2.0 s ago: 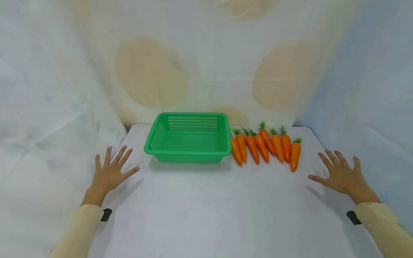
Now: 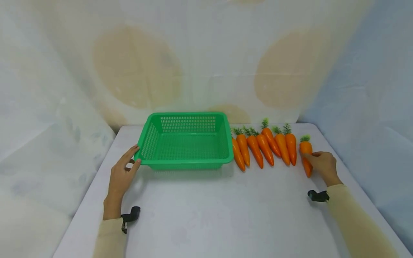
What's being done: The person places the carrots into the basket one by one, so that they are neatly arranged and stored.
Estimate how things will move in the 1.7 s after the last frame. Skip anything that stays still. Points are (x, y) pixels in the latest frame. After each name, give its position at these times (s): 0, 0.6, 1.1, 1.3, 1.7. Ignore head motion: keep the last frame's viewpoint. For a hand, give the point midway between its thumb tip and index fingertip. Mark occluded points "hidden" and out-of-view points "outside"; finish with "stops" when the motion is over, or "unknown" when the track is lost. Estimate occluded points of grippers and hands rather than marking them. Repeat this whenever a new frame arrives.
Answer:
orange toy carrot: (307, 157) (306, 149) (285, 139) (274, 135) (252, 130)
right hand: (310, 156) (310, 147) (291, 136) (280, 133) (258, 128)

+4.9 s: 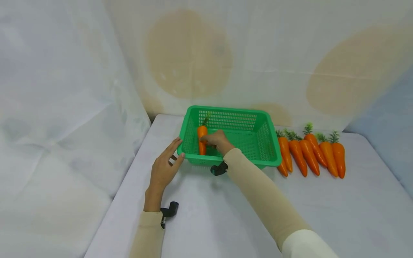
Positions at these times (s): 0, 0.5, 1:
right hand: (206, 139) (206, 142) (216, 131)

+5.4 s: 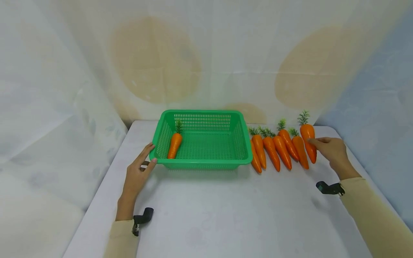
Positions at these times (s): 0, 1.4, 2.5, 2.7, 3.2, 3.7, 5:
orange toy carrot: (309, 141) (276, 131) (242, 130) (237, 130) (220, 132) (204, 137) (184, 143)
right hand: (315, 140) (279, 129) (246, 128) (240, 128) (225, 131) (209, 139) (190, 144)

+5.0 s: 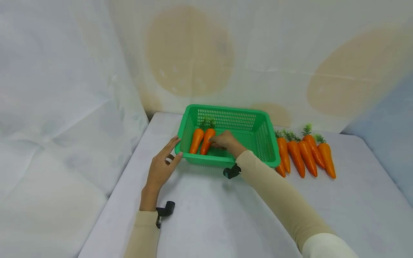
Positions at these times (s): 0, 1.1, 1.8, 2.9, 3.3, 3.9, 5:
orange toy carrot: (327, 158) (327, 158) (327, 158) (327, 158) (335, 160) (338, 159) (324, 141)
right hand: (213, 142) (259, 132) (303, 136) (335, 153) (333, 158) (336, 158) (317, 142)

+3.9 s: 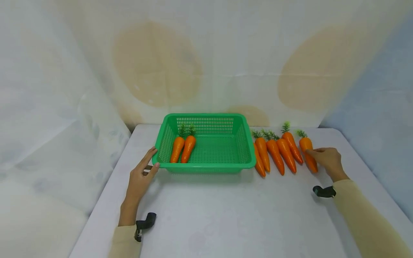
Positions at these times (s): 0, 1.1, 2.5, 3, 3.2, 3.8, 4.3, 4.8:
orange toy carrot: (308, 153) (287, 138) (231, 137) (217, 138) (212, 140) (200, 147) stops
right hand: (312, 152) (290, 138) (232, 137) (219, 139) (213, 141) (206, 148) (205, 152) (215, 139)

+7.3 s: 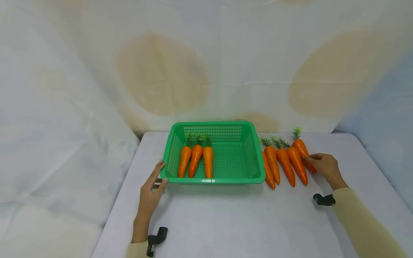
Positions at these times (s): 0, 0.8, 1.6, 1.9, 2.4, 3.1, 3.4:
orange toy carrot: (303, 154) (307, 146) (281, 145) (267, 145) (250, 147) (229, 151) (227, 153)
right hand: (309, 157) (313, 150) (288, 149) (273, 149) (255, 151) (234, 155) (231, 157)

